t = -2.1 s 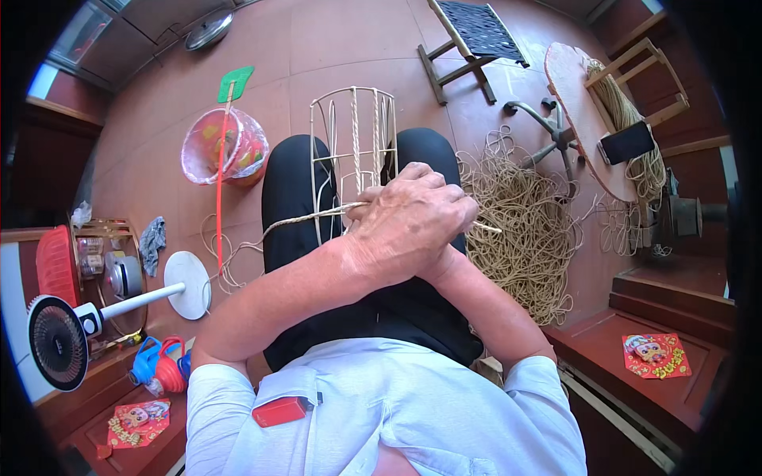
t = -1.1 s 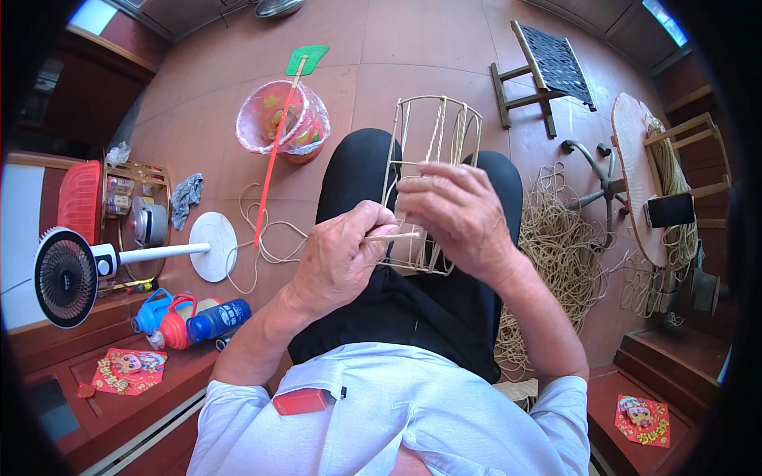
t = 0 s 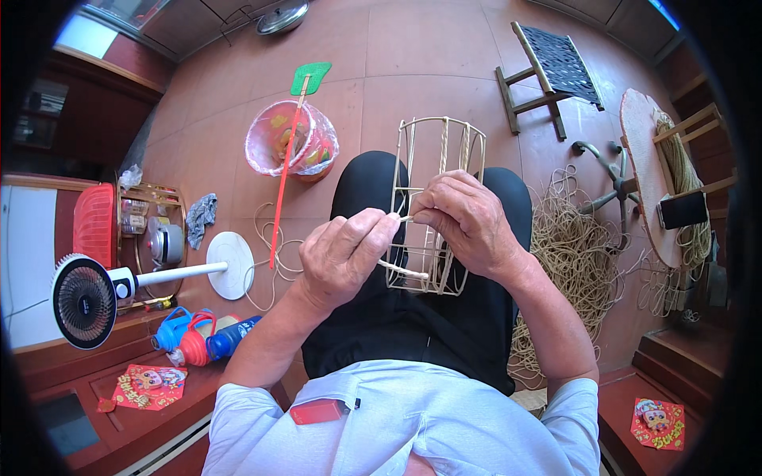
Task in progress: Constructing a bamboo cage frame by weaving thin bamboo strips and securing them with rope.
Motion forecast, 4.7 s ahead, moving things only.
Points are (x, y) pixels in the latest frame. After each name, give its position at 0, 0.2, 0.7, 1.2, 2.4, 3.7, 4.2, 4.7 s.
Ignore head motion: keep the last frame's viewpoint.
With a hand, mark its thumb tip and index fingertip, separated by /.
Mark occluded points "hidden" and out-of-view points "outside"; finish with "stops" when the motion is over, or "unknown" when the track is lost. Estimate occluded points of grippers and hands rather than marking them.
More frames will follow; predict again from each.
thin tan rope strand: (404, 219) (404, 220) (401, 217) (438, 214) (445, 212) (420, 202) stops
left hand: (377, 227)/(391, 215) (383, 224)/(390, 215) (398, 220)/(399, 221) (417, 212)/(416, 201) (424, 206)/(420, 200) (360, 180)/(365, 187) (387, 188)/(388, 193) (394, 194)/(398, 191)
right hand: (418, 216)/(424, 209) (421, 218)/(428, 212) (421, 219)/(422, 209) (447, 209)/(446, 204) (449, 201)/(459, 199) (437, 203)/(440, 197) stops

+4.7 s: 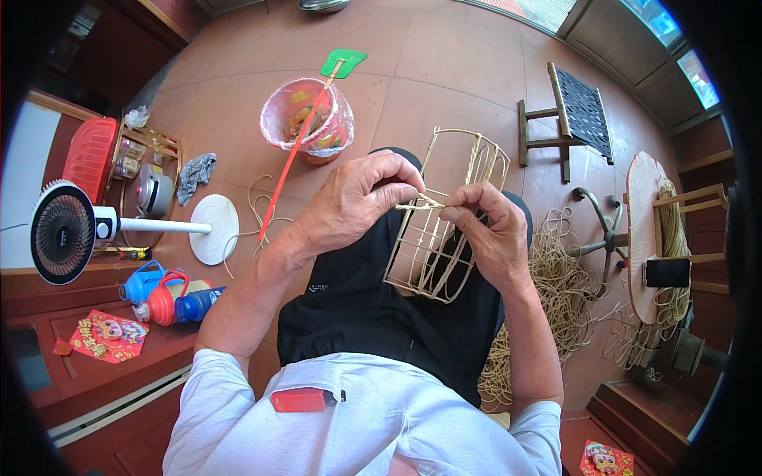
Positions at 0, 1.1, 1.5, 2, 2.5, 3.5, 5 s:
thin tan rope strand: (430, 205) (433, 208) (437, 211) (436, 204) (436, 206) (425, 205) (413, 211)
left hand: (413, 193)/(416, 192) (428, 198)/(427, 207) (435, 198)/(428, 217) (436, 191)/(427, 214) (436, 192)/(431, 215) (410, 174)/(390, 185) (417, 208)/(412, 206)
right hand: (444, 213)/(448, 207) (445, 214)/(445, 206) (446, 215)/(446, 204) (450, 210)/(447, 198) (448, 212)/(447, 202) (445, 214)/(446, 207) (418, 214)/(425, 207)

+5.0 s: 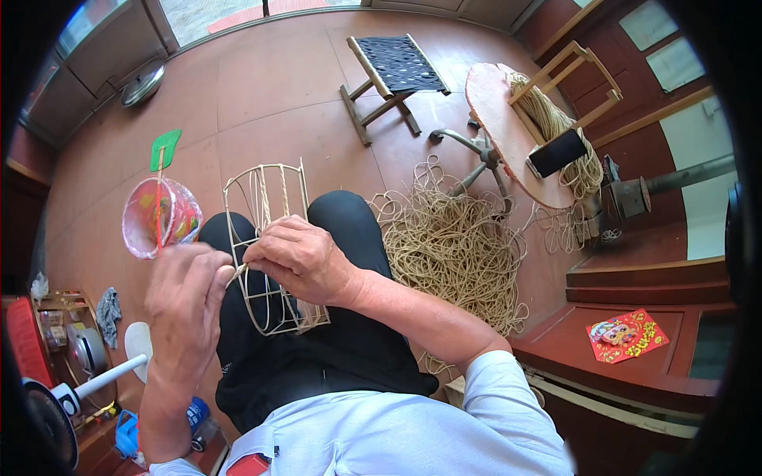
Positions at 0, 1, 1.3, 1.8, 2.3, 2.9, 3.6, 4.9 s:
thin tan rope strand: (239, 270) (251, 271) (254, 258) (257, 263) (260, 261) (258, 261) (258, 248) (251, 264)
left hand: (231, 271)/(230, 270) (231, 265)/(254, 291) (246, 256)/(269, 276) (261, 275)/(251, 278) (259, 271)/(252, 264) (263, 269)/(255, 253) (248, 271)/(252, 252) (246, 266)/(247, 269)
right hand: (254, 265)/(253, 257) (267, 263)/(263, 257) (267, 255)/(262, 249) (269, 265)/(262, 256) (268, 264)/(263, 255) (276, 261)/(276, 252) (269, 256)/(271, 245) (262, 273)/(260, 262)

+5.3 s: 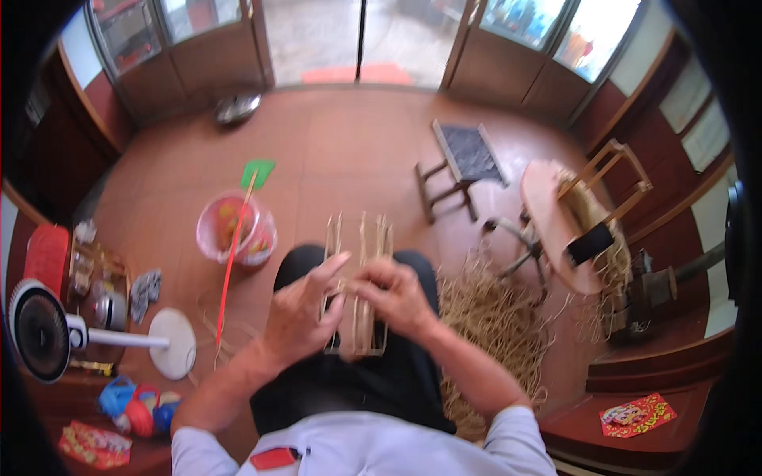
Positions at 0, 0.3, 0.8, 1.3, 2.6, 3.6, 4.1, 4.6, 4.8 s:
left hand: (339, 294)/(343, 258) (334, 290)/(344, 277) (334, 292)/(334, 291) (339, 296)/(346, 288) (339, 289)/(339, 280) (343, 273)/(339, 283) (349, 272)/(344, 287) (345, 284)/(346, 274) (345, 290)/(347, 281)

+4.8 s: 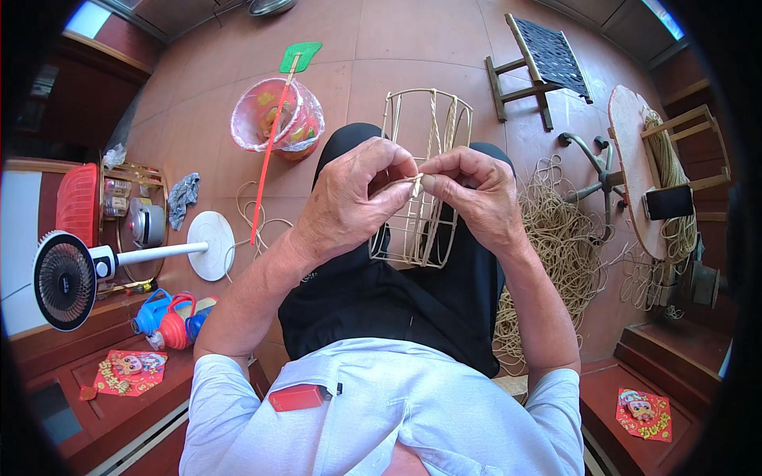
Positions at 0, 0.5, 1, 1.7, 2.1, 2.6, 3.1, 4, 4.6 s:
left hand: (402, 185)/(406, 174) (406, 190)/(405, 184) (402, 181)/(400, 174) (407, 179)/(407, 173) (406, 180)/(402, 175) (408, 173)/(410, 174) (400, 176)/(398, 172) (407, 174)/(418, 155) (405, 168)/(417, 201)
right hand: (426, 180)/(422, 173) (424, 182)/(424, 174) (421, 184)/(422, 176) (425, 176)/(425, 170) (418, 180)/(421, 174) (411, 194)/(421, 172) (420, 192)/(423, 168) (428, 180)/(424, 181) (437, 166)/(426, 170)

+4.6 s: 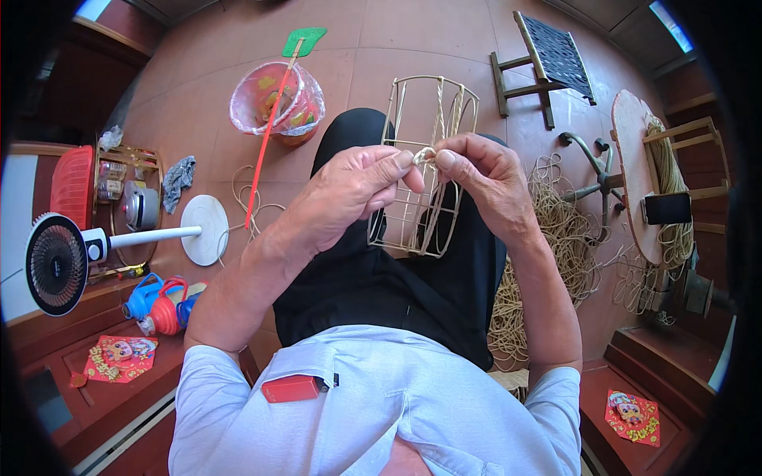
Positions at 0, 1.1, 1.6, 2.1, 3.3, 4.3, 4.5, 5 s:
thin tan rope strand: (424, 156) (404, 160) (412, 169) (408, 165) (398, 198) (413, 199) (427, 202) (436, 187)
left hand: (409, 154)/(419, 188) (387, 159)/(385, 155) (396, 168)/(411, 152) (395, 170)/(391, 162) (382, 198)/(385, 187) (385, 205)/(399, 192) (397, 208)/(408, 195) (412, 198)/(407, 201)
right hand: (442, 154)/(429, 157) (412, 170)/(418, 160) (420, 170)/(421, 169) (418, 172)/(416, 164) (413, 205)/(415, 196) (424, 197)/(424, 197) (435, 197)/(436, 199) (437, 191)/(440, 195)

